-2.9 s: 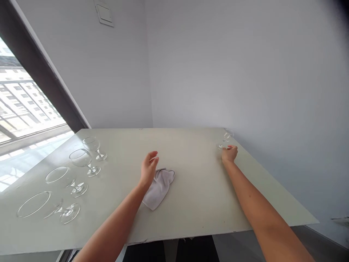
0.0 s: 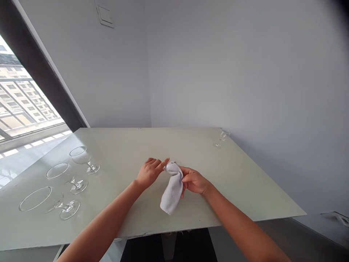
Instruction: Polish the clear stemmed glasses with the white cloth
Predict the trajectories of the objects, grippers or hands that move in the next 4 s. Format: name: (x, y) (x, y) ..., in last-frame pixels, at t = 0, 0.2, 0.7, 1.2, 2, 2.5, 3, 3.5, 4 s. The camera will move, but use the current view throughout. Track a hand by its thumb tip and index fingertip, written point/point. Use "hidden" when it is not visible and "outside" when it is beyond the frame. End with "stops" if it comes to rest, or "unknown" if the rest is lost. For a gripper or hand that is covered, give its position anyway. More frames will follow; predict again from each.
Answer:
white cloth: (172, 188) (170, 179) (180, 186) (174, 185) (173, 183) (197, 152) (188, 162) (173, 163) (175, 174)
clear stemmed glass: (166, 168) (170, 168) (173, 174) (169, 175) (171, 172) (170, 167) (180, 168) (181, 154) (174, 158)
left hand: (163, 167)/(169, 160) (162, 168)/(170, 160) (171, 178)/(171, 182) (168, 177)/(164, 186) (168, 174)/(169, 169) (166, 171)/(161, 179) (172, 172)/(174, 171) (175, 163)/(174, 153) (176, 154)/(172, 150)
right hand: (182, 180)/(172, 172) (174, 178)/(169, 170) (185, 185)/(183, 183) (181, 188)/(178, 186) (179, 181)/(175, 178) (201, 162)/(190, 155) (186, 151)/(182, 160) (180, 159)/(173, 157) (175, 163)/(171, 171)

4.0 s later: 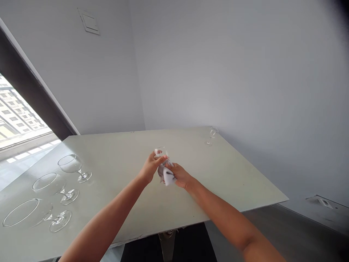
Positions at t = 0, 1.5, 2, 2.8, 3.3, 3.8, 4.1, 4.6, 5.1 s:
white cloth: (167, 174) (167, 188) (170, 187) (170, 187) (170, 187) (171, 185) (182, 174) (166, 167) (168, 174)
clear stemmed glass: (162, 158) (154, 152) (182, 146) (193, 139) (200, 136) stops
clear stemmed glass: (74, 167) (74, 167) (74, 167) (74, 167) (74, 167) (113, 157) (134, 151) (159, 162) (159, 171)
left hand: (166, 155)/(163, 151) (163, 156)/(150, 144) (178, 156)/(168, 139) (146, 164)/(143, 158) unknown
right hand: (166, 163)/(163, 171) (169, 161)/(164, 170) (179, 148)/(177, 148) unknown

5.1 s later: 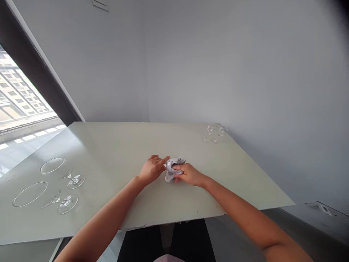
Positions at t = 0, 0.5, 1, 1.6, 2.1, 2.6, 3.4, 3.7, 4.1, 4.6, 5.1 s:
white cloth: (173, 168) (176, 178) (174, 184) (171, 182) (174, 176) (187, 147) (174, 156) (176, 150) (176, 150) (165, 153) (166, 162)
clear stemmed glass: (166, 165) (167, 174) (165, 181) (163, 178) (166, 173) (168, 161) (174, 164) (175, 157) (176, 147) (171, 143) (164, 150)
left hand: (164, 166)/(169, 158) (168, 175)/(169, 177) (165, 182)/(165, 186) (161, 178)/(162, 182) (163, 175)/(163, 175) (163, 168)/(167, 172) (167, 172)/(169, 174) (170, 169)/(170, 164) (169, 159)/(166, 146) (170, 160)/(166, 146) (169, 148)/(164, 144)
right hand: (175, 177)/(170, 170) (180, 186)/(178, 184) (178, 194)/(178, 192) (175, 189)/(173, 186) (179, 184)/(170, 182) (194, 154)/(184, 150) (173, 148)/(176, 155) (183, 145)/(182, 146) (181, 153)/(175, 151) (172, 150)/(169, 151) (169, 161)/(169, 162)

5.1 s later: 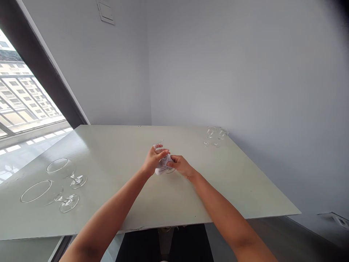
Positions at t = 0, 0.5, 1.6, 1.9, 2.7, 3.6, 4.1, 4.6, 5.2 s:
white cloth: (164, 164) (163, 158) (167, 167) (164, 174) (170, 177) (170, 177) (171, 167) (173, 168) (178, 165)
clear stemmed glass: (161, 152) (152, 155) (162, 158) (149, 150) (194, 137) (198, 137) stops
clear stemmed glass: (65, 172) (65, 172) (65, 172) (65, 172) (65, 172) (65, 172) (65, 172) (64, 173) (129, 148)
left hand: (167, 151)/(163, 147) (156, 148)/(150, 147) (170, 162)/(159, 151) (161, 154)/(148, 145) (178, 175)/(179, 167) (160, 157)/(162, 154) (104, 166)/(90, 165) (85, 169)/(67, 173) (137, 150)/(130, 146)
right hand: (167, 163)/(167, 165) (163, 169)/(161, 159) (167, 161)/(164, 163) (166, 165)/(169, 161) (188, 142)/(188, 144) (186, 151)/(187, 159) (178, 162)/(180, 163) (181, 159)/(182, 163) (188, 155)/(185, 154)

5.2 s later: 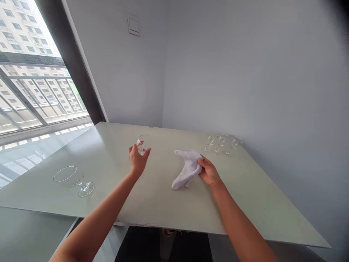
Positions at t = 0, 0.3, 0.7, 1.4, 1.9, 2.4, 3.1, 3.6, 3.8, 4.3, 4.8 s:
white cloth: (187, 168) (192, 177) (174, 165) (181, 174) (183, 178) (182, 180) (184, 179) (179, 182) (179, 180) (183, 177) (188, 161)
clear stemmed glass: (142, 146) (165, 151) (166, 156) (175, 165) (178, 169) (173, 176) (178, 170) (173, 175) (174, 172) (171, 177) (172, 170)
left hand: (149, 149)/(143, 144) (167, 157)/(161, 148) (169, 162)/(162, 149) (174, 172)/(175, 159) (177, 174)/(176, 162) (172, 177)/(173, 177) (168, 173)/(172, 167) (168, 175)/(165, 178) (169, 175)/(170, 174) (171, 179)/(164, 183) (169, 174)/(163, 180)
right hand: (197, 159)/(195, 158) (202, 159)/(203, 160) (173, 167)/(170, 164) (178, 167)/(178, 166) (183, 172)/(182, 175) (183, 187)/(183, 188) (183, 175)/(182, 177) (179, 187)/(176, 186) (179, 182)/(178, 182) (183, 186)/(176, 185) (183, 184)/(178, 171)

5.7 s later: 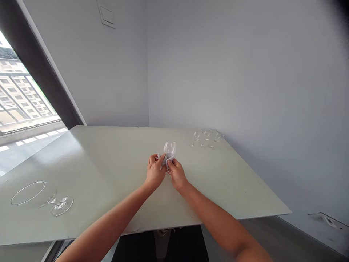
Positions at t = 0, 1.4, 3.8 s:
white cloth: (166, 162) (173, 160) (160, 178)
clear stemmed glass: (169, 153) (163, 152) (186, 139)
left hand: (165, 165)/(165, 154) (166, 149)/(156, 143) (66, 195)/(42, 196)
right hand: (168, 159)/(166, 160) (181, 155)/(175, 156) (165, 162)/(168, 166)

